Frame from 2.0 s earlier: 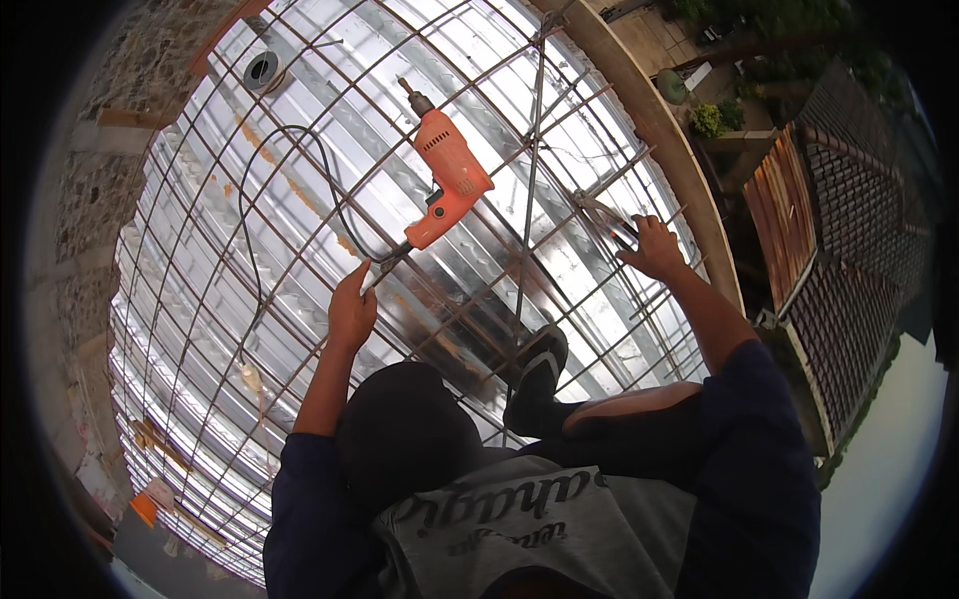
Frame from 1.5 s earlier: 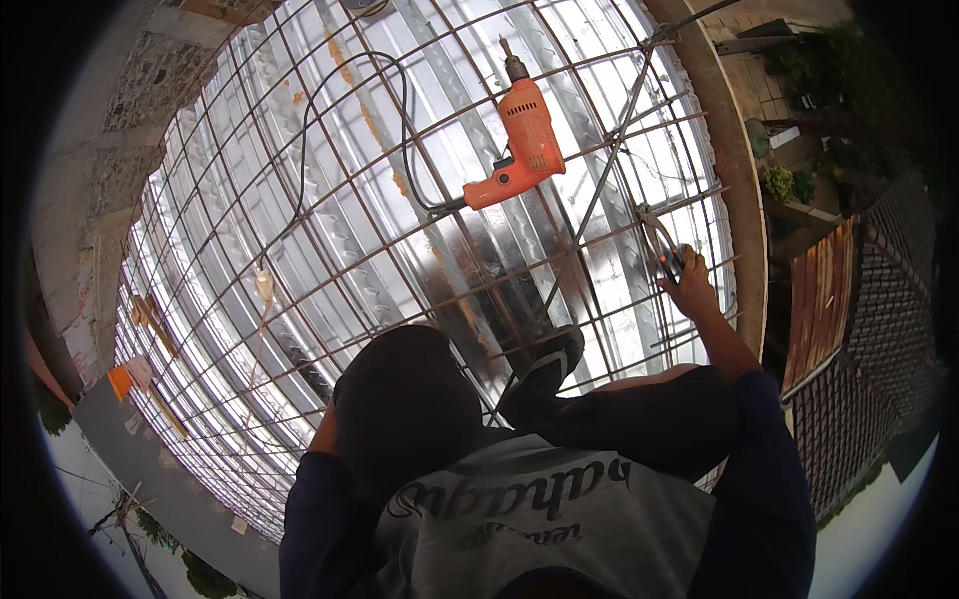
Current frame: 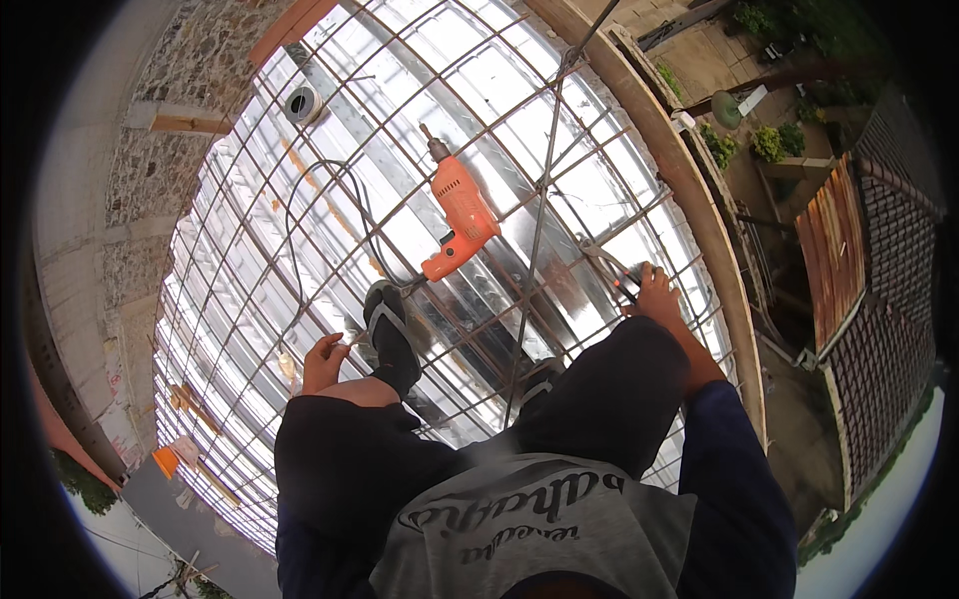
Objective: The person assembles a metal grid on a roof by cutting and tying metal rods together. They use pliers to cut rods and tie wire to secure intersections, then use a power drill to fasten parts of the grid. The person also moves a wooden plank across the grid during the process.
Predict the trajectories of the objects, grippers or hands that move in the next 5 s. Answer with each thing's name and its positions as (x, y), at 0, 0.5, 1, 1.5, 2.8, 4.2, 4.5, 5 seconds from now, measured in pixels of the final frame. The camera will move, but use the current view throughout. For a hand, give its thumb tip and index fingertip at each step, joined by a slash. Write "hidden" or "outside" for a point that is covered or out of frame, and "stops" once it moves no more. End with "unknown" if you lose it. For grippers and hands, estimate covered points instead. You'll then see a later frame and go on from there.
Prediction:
short piece of thin tie wire: hidden (584, 203) (609, 201) (489, 244) hidden hidden hidden hidden
left hand: (341, 345)/(341, 335) (351, 246)/(356, 230) (433, 203)/(441, 180) (471, 240)/(479, 254) (387, 149)/(383, 145) (387, 159)/(387, 153) (381, 174)/(379, 151) (372, 105)/(374, 92)
right hand: (622, 307)/(649, 266) (590, 216)/(594, 208) (613, 212)/(611, 210) (509, 275)/(507, 255) (576, 203)/(576, 207) outside outside outside/(676, 0)

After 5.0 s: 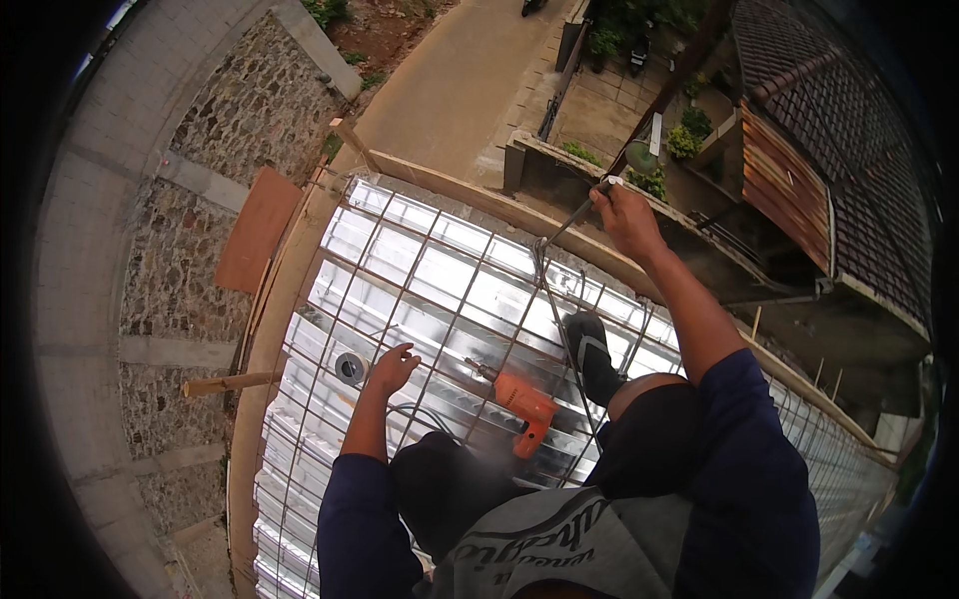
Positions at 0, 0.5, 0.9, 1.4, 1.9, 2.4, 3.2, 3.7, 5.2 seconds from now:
short piece of thin tie wire: hidden hidden (543, 278) (541, 283) (530, 281) (534, 256) (545, 261) stops
left hand: (420, 359)/(412, 345) (492, 317)/(485, 303) (549, 281)/(547, 268) (527, 270)/(536, 275) (524, 277)/(519, 275) (523, 257)/(519, 240) (527, 248)/(526, 250) (524, 260)/(522, 265) (534, 258)/(530, 266)
right hand: (596, 195)/(606, 203) (585, 187)/(600, 198) (603, 229)/(613, 242) (574, 298)/(568, 298) (590, 289)/(589, 287) (566, 270)/(564, 269) (561, 263)/(561, 268) (550, 258)/(551, 266) (538, 262)/(545, 271)

